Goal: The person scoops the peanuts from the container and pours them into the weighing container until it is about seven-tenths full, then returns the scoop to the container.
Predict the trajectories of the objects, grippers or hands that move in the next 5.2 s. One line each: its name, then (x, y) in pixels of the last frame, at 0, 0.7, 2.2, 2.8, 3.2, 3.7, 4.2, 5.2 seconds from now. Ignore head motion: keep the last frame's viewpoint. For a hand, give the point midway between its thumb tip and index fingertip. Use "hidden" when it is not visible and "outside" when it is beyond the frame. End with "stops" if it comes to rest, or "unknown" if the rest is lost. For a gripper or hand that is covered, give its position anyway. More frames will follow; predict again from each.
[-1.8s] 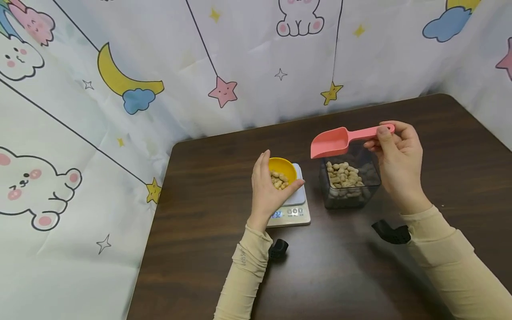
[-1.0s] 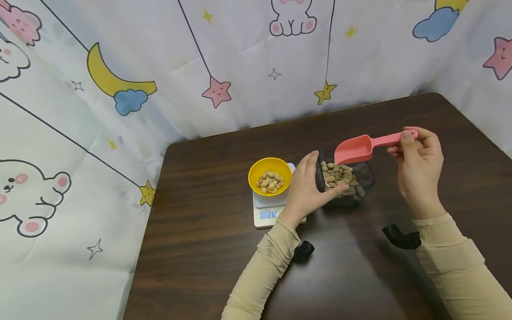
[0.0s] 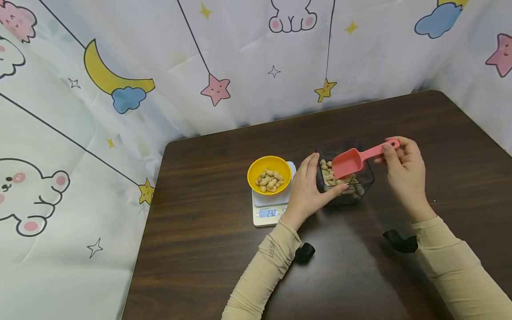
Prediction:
pink plastic scoop: (358, 159) (345, 162) (359, 156) (337, 143) (319, 143) (302, 148) (301, 153) (337, 133)
small scoopful of peanuts: hidden hidden (333, 161) (313, 151) (298, 152) (283, 160) (282, 168) hidden
left hand: (334, 170) (333, 169) (331, 168) (301, 156) (275, 158) (267, 172) (268, 176) (284, 159)
right hand: (387, 143) (372, 152) (396, 149) (375, 135) (357, 132) (335, 135) (327, 138) (377, 121)

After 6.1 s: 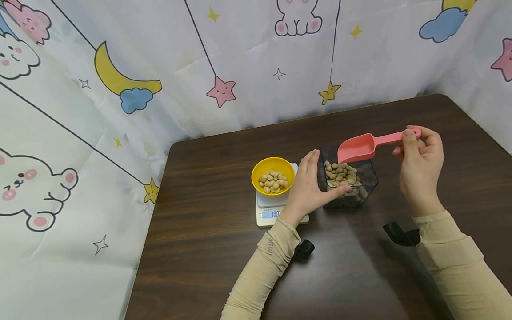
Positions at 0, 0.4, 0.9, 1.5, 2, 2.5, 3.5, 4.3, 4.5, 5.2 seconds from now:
pink plastic scoop: (369, 145) (365, 152) (363, 158) (361, 159) (359, 162) (357, 164) (347, 164) stops
right hand: (411, 129) (401, 134) (386, 141) (386, 146) (383, 149) (383, 156) (375, 155) (374, 153) (378, 152) (381, 150)

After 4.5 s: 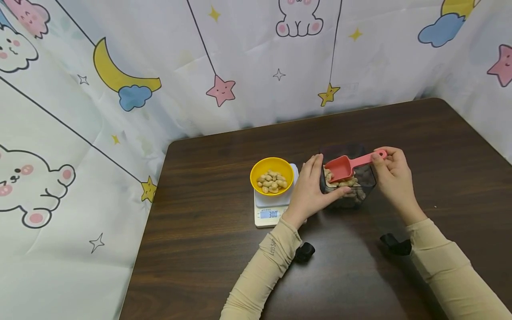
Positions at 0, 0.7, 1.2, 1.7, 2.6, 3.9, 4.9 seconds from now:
pink plastic scoop: (348, 165) (349, 164) (348, 165) (347, 164) (361, 164) stops
larger scoopful of peanuts: hidden hidden hidden (331, 173) (336, 166) stops
right hand: (377, 154) (380, 152) (379, 151) (376, 152) (397, 157) (395, 159) (396, 162)

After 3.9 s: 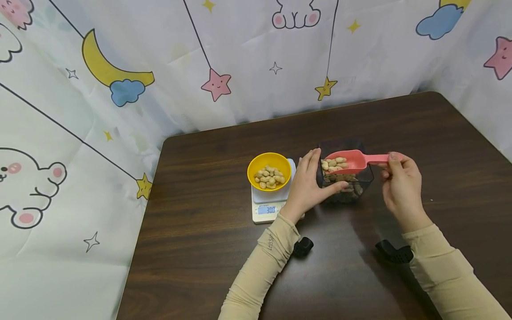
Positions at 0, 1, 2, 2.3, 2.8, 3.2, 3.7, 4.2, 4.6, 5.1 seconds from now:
pink plastic scoop: (359, 161) (358, 160) (328, 135) (309, 137) (299, 144) (297, 147) (293, 150) (292, 152) (298, 142) (330, 128)
larger scoopful of peanuts: (334, 164) (337, 161) (307, 138) (291, 141) (284, 148) (283, 152) (282, 158) (271, 168) stops
left hand: (335, 166) (334, 166) (287, 145) (266, 148) (264, 163) (266, 169) (266, 171) (267, 171) (266, 170) (267, 158)
right hand: (394, 154) (394, 156) (366, 131) (343, 129) (330, 133) (325, 134) (318, 135) (315, 135) (328, 126) (371, 114)

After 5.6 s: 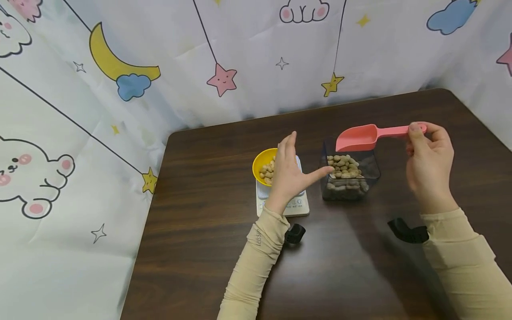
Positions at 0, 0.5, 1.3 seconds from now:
pink plastic scoop: (370, 136) (362, 149) (356, 155)
left hand: (315, 150) (341, 161) (341, 162)
right hand: (418, 124) (401, 140) (390, 144)

